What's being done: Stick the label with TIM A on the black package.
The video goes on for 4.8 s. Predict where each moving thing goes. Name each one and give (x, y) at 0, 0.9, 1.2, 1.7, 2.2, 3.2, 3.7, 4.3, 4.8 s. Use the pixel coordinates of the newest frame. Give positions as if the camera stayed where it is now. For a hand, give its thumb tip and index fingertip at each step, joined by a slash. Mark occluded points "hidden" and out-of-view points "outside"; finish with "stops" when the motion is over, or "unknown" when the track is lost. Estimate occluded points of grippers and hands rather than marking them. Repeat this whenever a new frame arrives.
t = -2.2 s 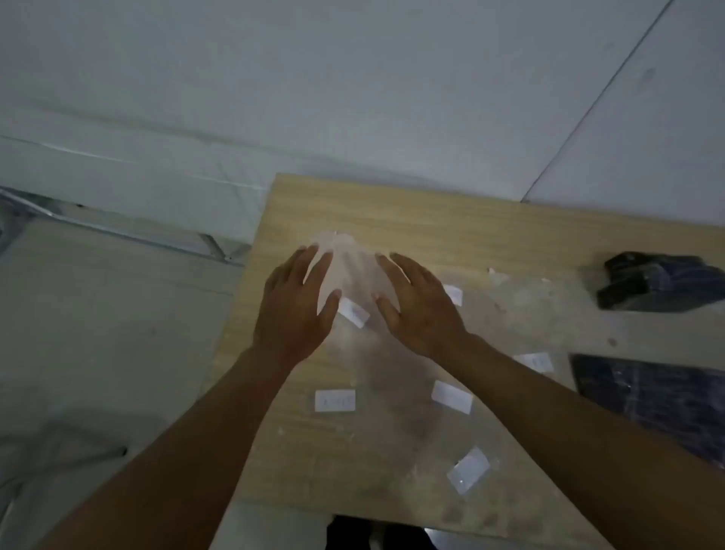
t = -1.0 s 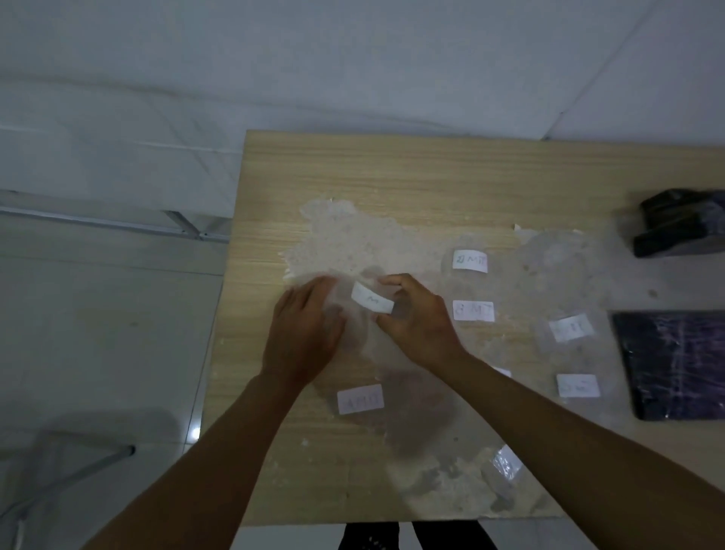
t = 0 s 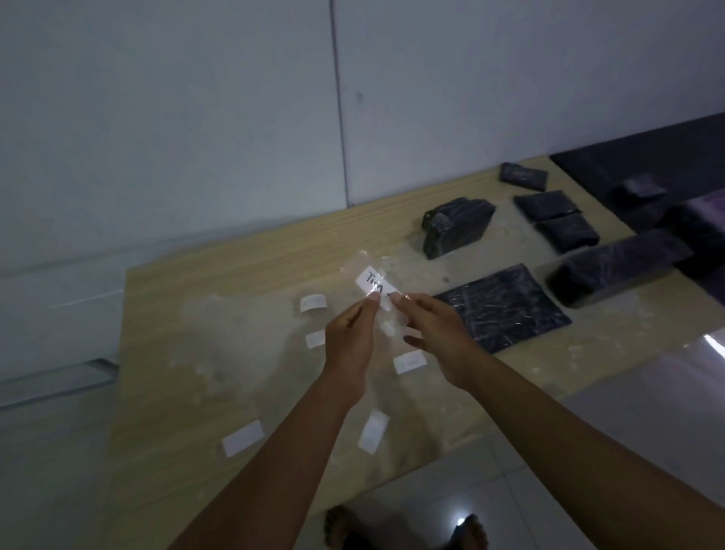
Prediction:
white label marked TIM A in bold: (375, 285) (552, 296) (523, 295) (508, 300) (501, 304) stops
left hand: (376, 295)/(387, 299) (523, 297)/(522, 299) (499, 295)/(499, 300) (481, 307)/(481, 314) (477, 313)/(474, 318) (472, 302)/(450, 291) (483, 304)/(452, 291) (468, 309)/(451, 291) (488, 310)/(452, 290)
right hand: (393, 295)/(390, 300) (557, 295)/(564, 294) (531, 300)/(532, 289) (512, 293)/(521, 295) (509, 295)/(511, 295) (507, 292)/(504, 279) (505, 294)/(505, 278) (521, 291)/(507, 277) (505, 302)/(507, 276)

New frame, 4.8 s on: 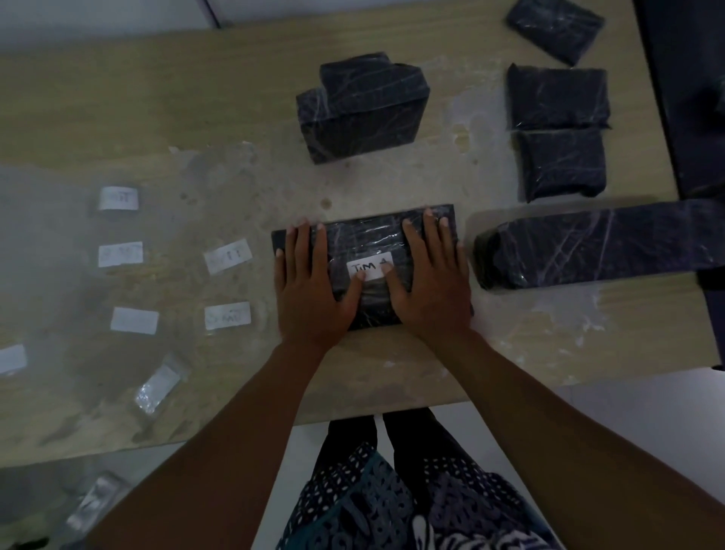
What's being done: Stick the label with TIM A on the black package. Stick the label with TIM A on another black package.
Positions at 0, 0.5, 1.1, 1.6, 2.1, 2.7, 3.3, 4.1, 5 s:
white label marked TIM A in thin letters: (10, 359) (10, 359) (10, 359) (10, 359) (10, 359) (10, 359) (10, 359) (10, 359) outside
left hand: (357, 269)/(315, 227) (346, 268)/(315, 228) (330, 276)/(314, 232) (353, 285)/(321, 238) (332, 284)/(310, 238) (245, 297)/(233, 270) outside outside outside
right hand: (389, 262)/(413, 220) (398, 258)/(414, 221) (423, 266)/(415, 226) (395, 273)/(415, 224) (417, 264)/(419, 225) (309, 276)/(301, 236) (48, 351)/(32, 311) outside outside

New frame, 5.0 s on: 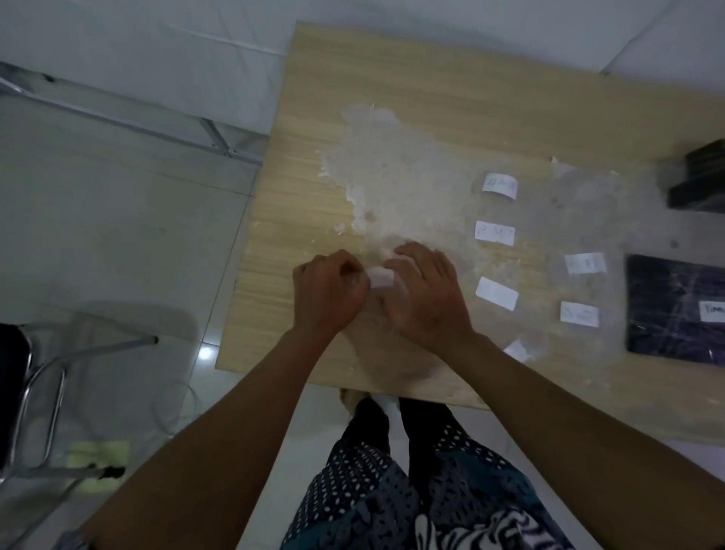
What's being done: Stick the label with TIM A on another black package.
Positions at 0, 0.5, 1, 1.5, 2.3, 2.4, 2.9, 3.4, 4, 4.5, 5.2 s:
white label marked TIM A in thin letters: (378, 277) (384, 236) (587, 286) outside outside outside outside outside outside outside outside
left hand: (363, 277)/(360, 272) (397, 233)/(395, 230) (561, 310)/(546, 294) outside outside outside outside outside outside outside outside
right hand: (386, 291)/(391, 264) (426, 252)/(425, 247) (597, 289)/(590, 315) outside outside outside outside outside outside outside outside

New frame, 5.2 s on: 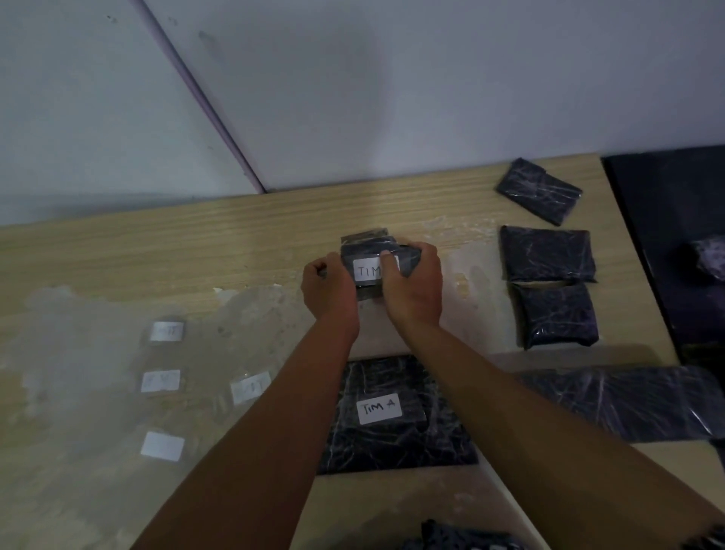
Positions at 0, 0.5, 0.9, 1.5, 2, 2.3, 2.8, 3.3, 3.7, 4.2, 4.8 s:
left hand: (330, 258)/(338, 262) (319, 263)/(331, 258) (362, 258)/(336, 255) (320, 263)/(335, 260) (332, 268)/(331, 259) (329, 267)/(325, 250) (350, 279)/(337, 257) (354, 273)/(337, 257) (348, 277)/(332, 258) (362, 278)/(333, 257) (341, 281)/(334, 257)
right hand: (386, 251)/(402, 244) (417, 252)/(405, 246) (385, 258)/(413, 241) (420, 252)/(414, 242) (404, 260)/(419, 237) (417, 254)/(423, 235) (388, 268)/(387, 245) (384, 269)/(396, 238) (396, 270)/(397, 240) (379, 275)/(396, 242) (408, 272)/(403, 243)

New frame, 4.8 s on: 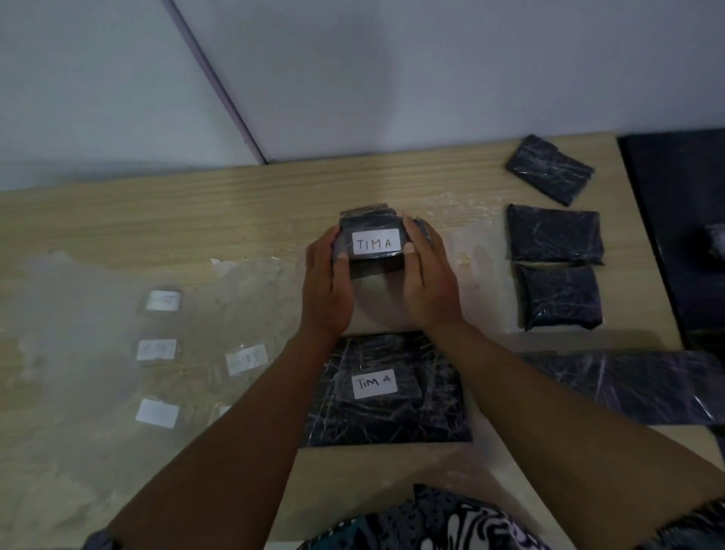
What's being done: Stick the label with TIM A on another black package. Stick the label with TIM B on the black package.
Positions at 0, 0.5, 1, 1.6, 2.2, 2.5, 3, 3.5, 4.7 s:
white label marked TIM B: (163, 301) (163, 301) (163, 301) (163, 301) (164, 298) (120, 259) (93, 252) (197, 319) (647, 417)
left hand: (340, 252)/(334, 228) (318, 284)/(297, 253) (153, 346)/(136, 311) (104, 329)/(102, 297) (146, 306)/(155, 291) (110, 264)/(126, 276) (100, 264)/(101, 264) (185, 312)/(177, 304) (628, 398)/(616, 410)
right hand: (409, 246)/(405, 215) (361, 276)/(367, 235) (207, 333)/(212, 284) (143, 329)/(151, 292) (156, 309)/(179, 279) (146, 282)/(160, 262) (104, 267)/(107, 284) (205, 330)/(219, 337) (685, 434)/(697, 424)

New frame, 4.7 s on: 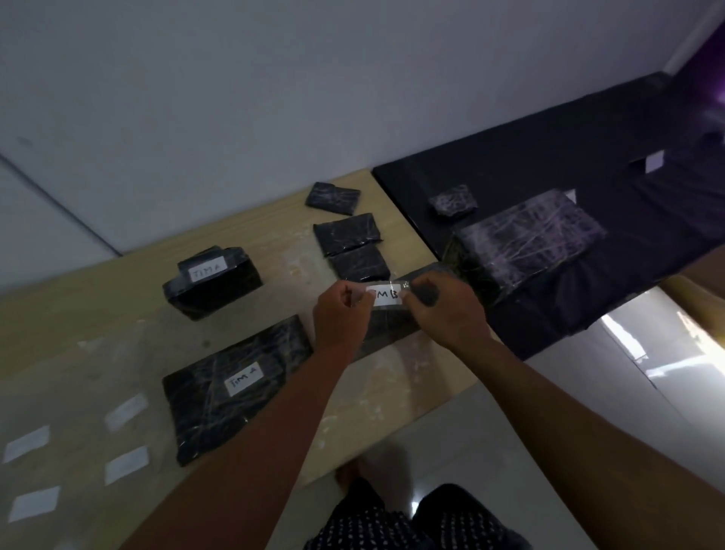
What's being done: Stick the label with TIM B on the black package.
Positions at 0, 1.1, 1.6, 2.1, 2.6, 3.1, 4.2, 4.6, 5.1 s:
left hand: (370, 289)/(365, 298) (378, 302)/(379, 308) (377, 305)/(372, 306) (379, 291)/(351, 292) (355, 302)/(347, 296) (379, 301)/(338, 296) (352, 303)/(338, 299) (381, 307)/(334, 300) (359, 312)/(333, 301)
right hand: (402, 294)/(413, 289) (405, 295)/(418, 300) (407, 296)/(418, 299) (390, 287)/(399, 271) (407, 279)/(399, 275) (394, 291)/(402, 268) (411, 282)/(402, 272) (399, 296)/(411, 267) (419, 285)/(411, 266)

